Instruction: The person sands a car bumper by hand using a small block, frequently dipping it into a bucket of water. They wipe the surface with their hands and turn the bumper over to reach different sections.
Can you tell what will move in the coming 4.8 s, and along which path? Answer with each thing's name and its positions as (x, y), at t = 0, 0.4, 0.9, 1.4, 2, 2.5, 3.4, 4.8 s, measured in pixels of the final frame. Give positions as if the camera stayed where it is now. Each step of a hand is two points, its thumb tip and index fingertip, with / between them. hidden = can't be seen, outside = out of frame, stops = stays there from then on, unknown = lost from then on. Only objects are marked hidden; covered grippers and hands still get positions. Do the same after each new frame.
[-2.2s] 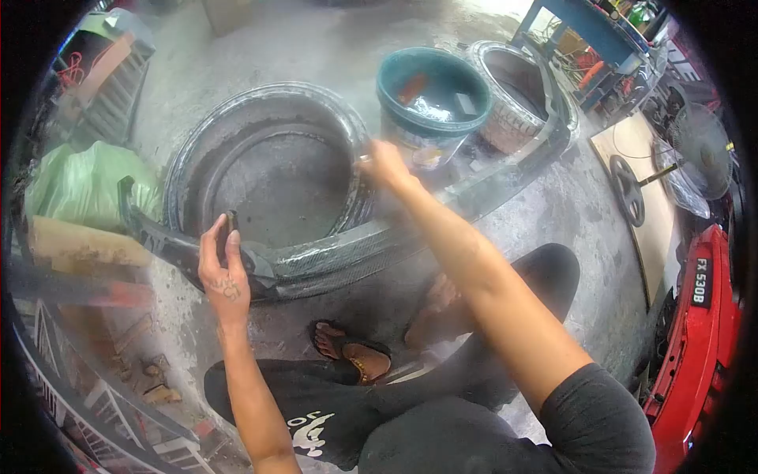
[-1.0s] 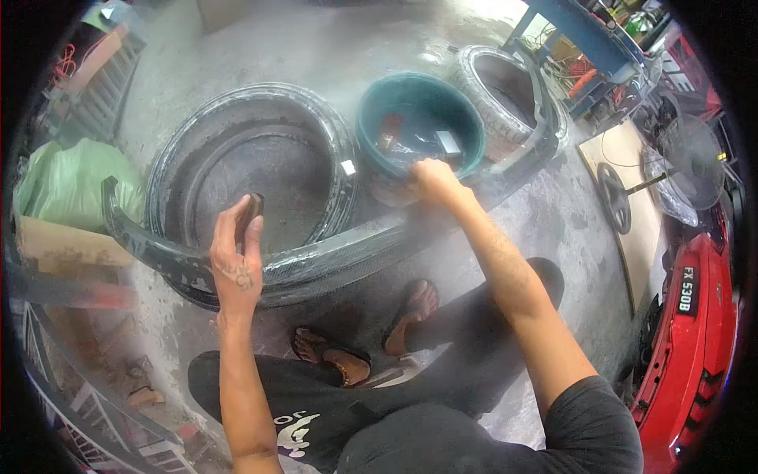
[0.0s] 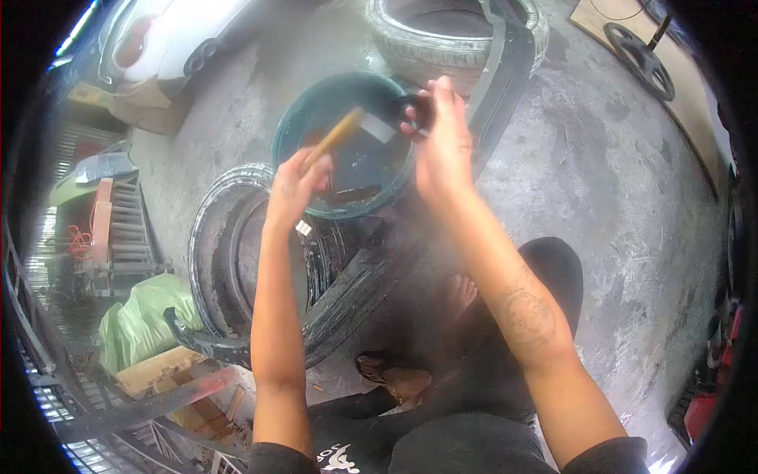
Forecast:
dark sandpaper sheet: (419, 113) (389, 109) (384, 111) (375, 107) (267, 275) (296, 272) (298, 239) (278, 326)
reddish-brown sanding block: (314, 142) (314, 142) (327, 162) (285, 154) (233, 268) (288, 300) (299, 306) (290, 334)
left hand: (334, 163)/(329, 149) (362, 194)/(361, 190) (328, 153)/(304, 147) (285, 169)/(295, 155) (246, 278)/(236, 247) (255, 303)/(263, 270) (267, 309)/(276, 276) (253, 324)/(261, 301)
right hand: (449, 78)/(426, 86) (419, 80)/(396, 86) (415, 79)/(395, 83) (408, 85)/(391, 90) (258, 258)/(275, 217) (285, 228)/(300, 227) (294, 196)/(308, 197) (274, 234)/(282, 216)

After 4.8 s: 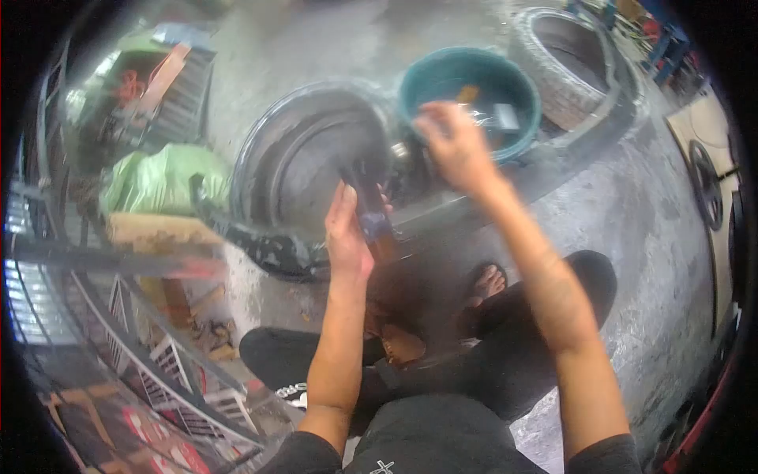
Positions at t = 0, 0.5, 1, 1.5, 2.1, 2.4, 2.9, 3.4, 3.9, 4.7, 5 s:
dark sandpaper sheet: (368, 204) (279, 285) (341, 201) (310, 255) (287, 224) (283, 228) (299, 229) (318, 248) (286, 229) (315, 259) (306, 251)
reddish-brown sanding block: (373, 219) (285, 293) (360, 213) (314, 256) (291, 219) (286, 228) (302, 229) (323, 245) (288, 229) (319, 254) (309, 250)
long black car bumper: (456, 220) (456, 220) (456, 220) (447, 215) (429, 215) (433, 211) (426, 213) stops
left hand: (347, 188)/(362, 175) (258, 272)/(260, 262) (325, 183)/(345, 179) (324, 257)/(310, 241) (299, 223)/(285, 209) (292, 221)/(280, 210) (309, 228)/(296, 217) (332, 248)/(320, 230) (298, 224)/(285, 213) (330, 258)/(315, 243) (318, 251)/(305, 238)
right hand: (421, 121)/(427, 115) (478, 137)/(489, 138) (319, 176)/(337, 196) (378, 204)/(405, 210) (369, 195)/(393, 204) (350, 244)/(356, 200) (395, 252)/(360, 211) stops

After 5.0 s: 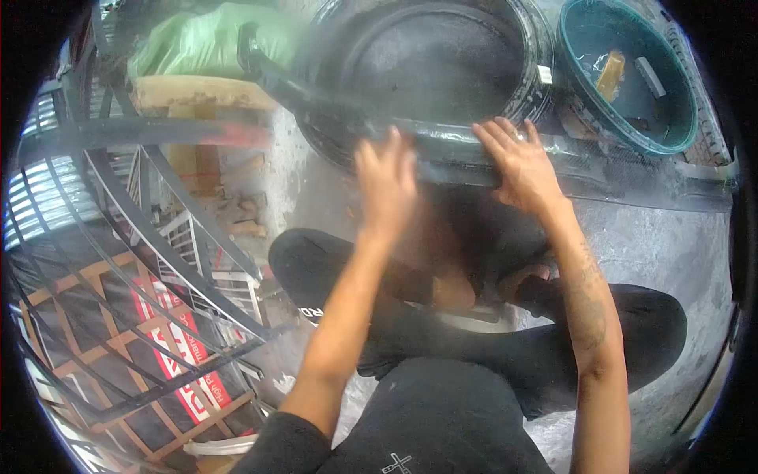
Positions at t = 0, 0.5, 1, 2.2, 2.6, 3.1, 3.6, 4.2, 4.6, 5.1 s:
teal-topped water bucket: (625, 78) (625, 78) (625, 78) (625, 78) (625, 78) (622, 63) (631, 69) stops
dark sandpaper sheet: (392, 149) (362, 127) (359, 148) (550, 155) (591, 169) (588, 158) (552, 158) (582, 158) (477, 146) (647, 157)
reddish-brown sanding block: (397, 148) (366, 127) (363, 148) (555, 158) (597, 177) (595, 167) (558, 164) (589, 163) (486, 152) (650, 164)
long black car bumper: (560, 168) (555, 167) (557, 167) (628, 179) (634, 178) (634, 178) (634, 178) (634, 178) (620, 173) (641, 166)
left hand: (408, 154)/(396, 131) (381, 123)/(364, 107) (374, 151)/(362, 129) (553, 179)/(573, 156) (593, 193)/(613, 170) (588, 188)/(612, 163) (551, 183)/(577, 157) (588, 179)/(603, 156) (488, 172)/(503, 142) (636, 183)/(658, 166)
right hand: (500, 191)/(478, 125) (500, 193)/(476, 126) (500, 193)/(476, 124) (695, 176)/(694, 178) unknown

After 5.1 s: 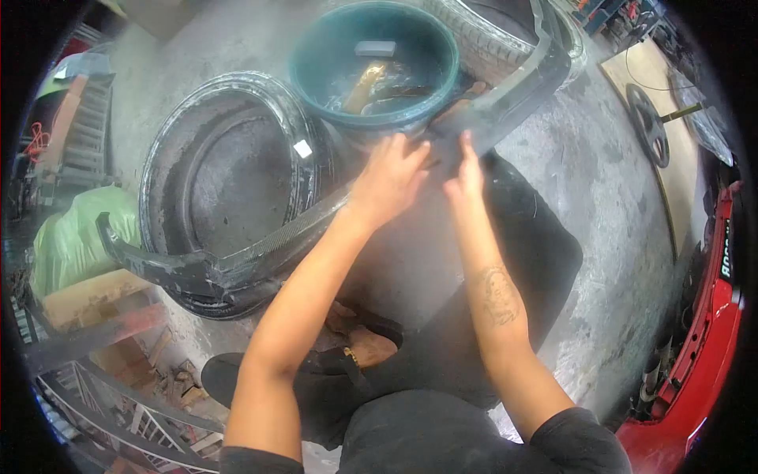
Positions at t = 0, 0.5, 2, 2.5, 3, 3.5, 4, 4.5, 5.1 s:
dark sandpaper sheet: (410, 149) (384, 168) (382, 181) (296, 262) (353, 222) (354, 219) (340, 242) (370, 221) (418, 53)
reddish-brown sanding block: (417, 153) (389, 169) (387, 183) (304, 264) (359, 226) (360, 223) (347, 245) (375, 224) (420, 55)
long black car bumper: (432, 148) (428, 156) (418, 169) (434, 169) (444, 170) (451, 159) stops
left hand: (417, 178)/(424, 147) (395, 190)/(399, 160) (387, 206)/(406, 182) (304, 281)/(311, 251) (355, 240)/(375, 213) (363, 238)/(385, 210) (341, 261)/(356, 234) (378, 241)/(395, 213) (433, 53)/(427, 40)
right hand: (467, 128)/(451, 131) (473, 123)/(464, 135) (470, 123)/(459, 139) (499, 107)/(488, 124) (511, 107)/(505, 128) stops

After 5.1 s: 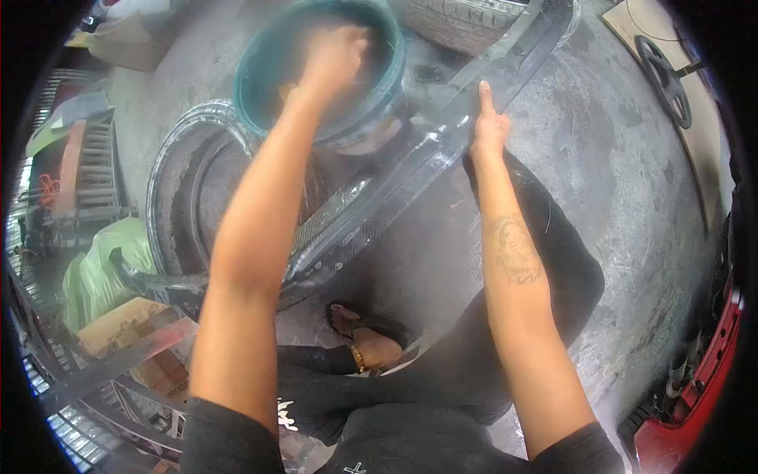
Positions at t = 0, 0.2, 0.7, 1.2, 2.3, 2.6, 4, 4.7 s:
dark sandpaper sheet: (353, 45) (364, 60) (399, 117) (406, 136) (406, 130) (379, 164) (250, 292) (343, 181)
reddish-brown sanding block: (356, 46) (369, 62) (410, 119) (410, 137) (411, 131) (384, 161) (256, 290) (348, 176)
long black car bumper: (426, 154) (426, 155) (434, 147) (436, 142) (431, 139) (422, 146) (415, 162) (422, 154)
left hand: (369, 41)/(361, 26) (364, 81)/(361, 76) (418, 140)/(414, 97) (422, 156)/(426, 123) (416, 155)/(412, 123) (395, 189)/(394, 153) (267, 298)/(255, 274) (364, 200)/(353, 171)
right hand: (482, 83)/(485, 103) (484, 80)/(489, 102) (478, 83)/(481, 86) (477, 89)/(477, 93) (478, 88)/(479, 89) stops

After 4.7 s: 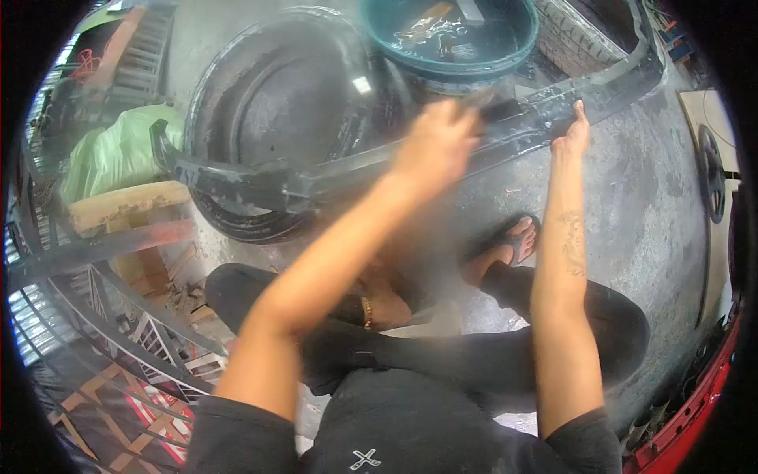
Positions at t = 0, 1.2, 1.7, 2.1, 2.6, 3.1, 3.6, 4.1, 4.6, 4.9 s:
dark sandpaper sheet: (459, 115) (338, 163) (431, 146) (543, 109) (556, 110) (555, 105) (524, 105) (539, 102) (554, 99) (443, 153)
reddish-brown sanding block: (467, 113) (344, 164) (436, 150) (546, 113) (559, 115) (558, 111) (526, 110) (542, 107) (556, 105) (448, 159)
long black car bumper: (503, 133) (497, 139) (507, 138) (511, 128) (514, 125) (514, 120) (513, 123) (503, 127) (514, 118) (507, 125)
left hand: (473, 140)/(473, 110) (348, 179)/(357, 148) (436, 170)/(456, 140) (541, 139)/(558, 115) (550, 131)/(570, 115) (557, 125)/(569, 108) (525, 127)/(542, 104) (457, 48)/(453, 42) (555, 121)/(569, 101) (440, 174)/(472, 149)

